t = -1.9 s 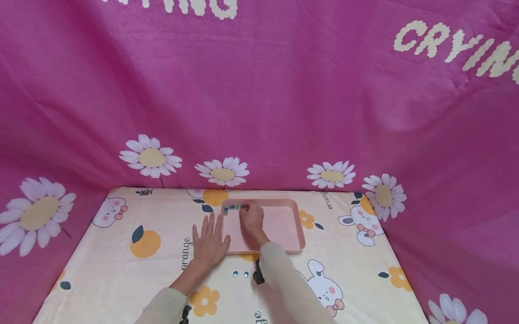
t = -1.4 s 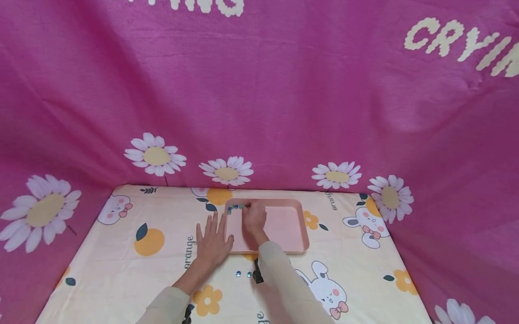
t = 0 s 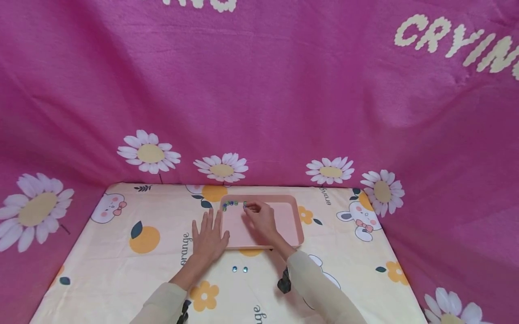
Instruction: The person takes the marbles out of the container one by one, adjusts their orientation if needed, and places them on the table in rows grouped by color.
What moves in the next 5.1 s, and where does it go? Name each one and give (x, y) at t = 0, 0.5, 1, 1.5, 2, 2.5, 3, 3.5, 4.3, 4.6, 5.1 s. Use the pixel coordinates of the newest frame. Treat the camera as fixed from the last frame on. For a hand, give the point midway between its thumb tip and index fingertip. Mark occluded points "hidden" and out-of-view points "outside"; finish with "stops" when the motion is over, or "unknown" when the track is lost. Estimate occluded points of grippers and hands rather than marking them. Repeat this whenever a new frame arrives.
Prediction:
blue glass marble: (245, 207) (250, 218) (254, 244) (257, 262) (256, 266) stops
right hand: (248, 205) (253, 216) (257, 241) (259, 259) (259, 262) (259, 264) (259, 263) (258, 254) (242, 215) (241, 211) (237, 206)

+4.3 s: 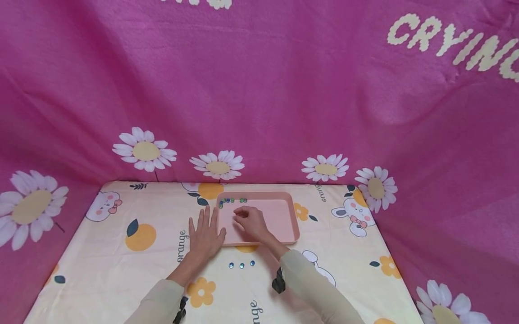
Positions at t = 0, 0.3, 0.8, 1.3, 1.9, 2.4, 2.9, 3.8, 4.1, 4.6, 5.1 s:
blue glass marble: (227, 200) (227, 200) (227, 200) (227, 200) hidden hidden (229, 200) (240, 205) (247, 213) (258, 232) (262, 251)
right hand: (239, 212) (237, 208) (233, 204) (232, 200) (232, 199) (232, 197) (233, 198) (244, 204) (249, 211) (260, 229) (265, 249)

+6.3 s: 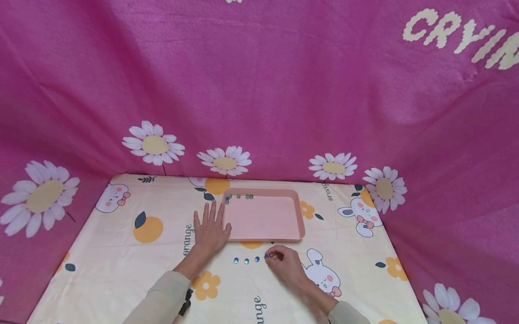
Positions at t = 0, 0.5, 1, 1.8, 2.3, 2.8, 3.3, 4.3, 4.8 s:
right hand: (269, 253) (269, 253) (270, 253) (270, 250) (263, 220) (243, 205) (238, 201) (232, 195) (233, 194)

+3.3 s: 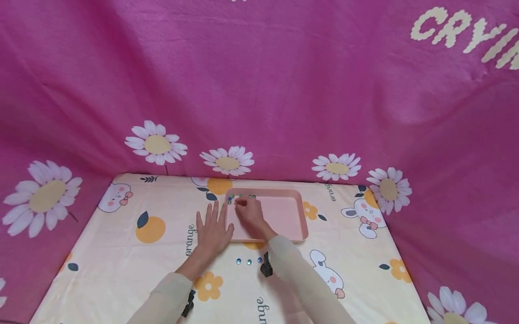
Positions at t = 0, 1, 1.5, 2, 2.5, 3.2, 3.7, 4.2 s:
blue glass marble: (230, 200) (230, 200) (230, 200) (230, 200) (230, 199) (235, 196) (249, 197) (261, 212)
right hand: (240, 201) (235, 195) (236, 195) (235, 194) (233, 195) (239, 195) (252, 195) (264, 210)

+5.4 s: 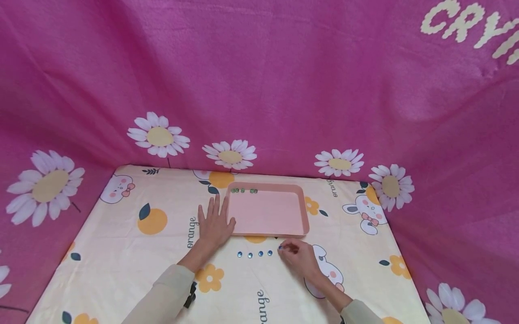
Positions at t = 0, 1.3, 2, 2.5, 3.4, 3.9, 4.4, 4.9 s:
right hand: (282, 245) (283, 248) (289, 236) (303, 215) (297, 210) stops

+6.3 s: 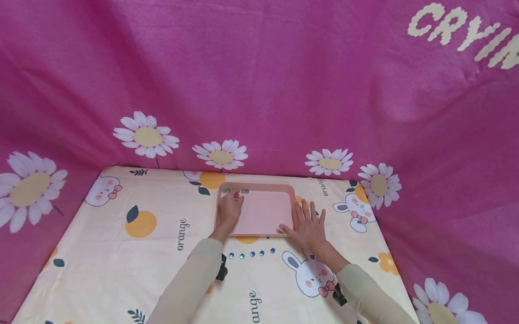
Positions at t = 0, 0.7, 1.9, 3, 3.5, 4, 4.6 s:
green glass marble: (243, 192) (243, 192) (243, 191) (269, 230) (274, 261) (275, 267) (275, 267)
left hand: (245, 191) (248, 189) (248, 189) (274, 227) (278, 257) (281, 263) (282, 262)

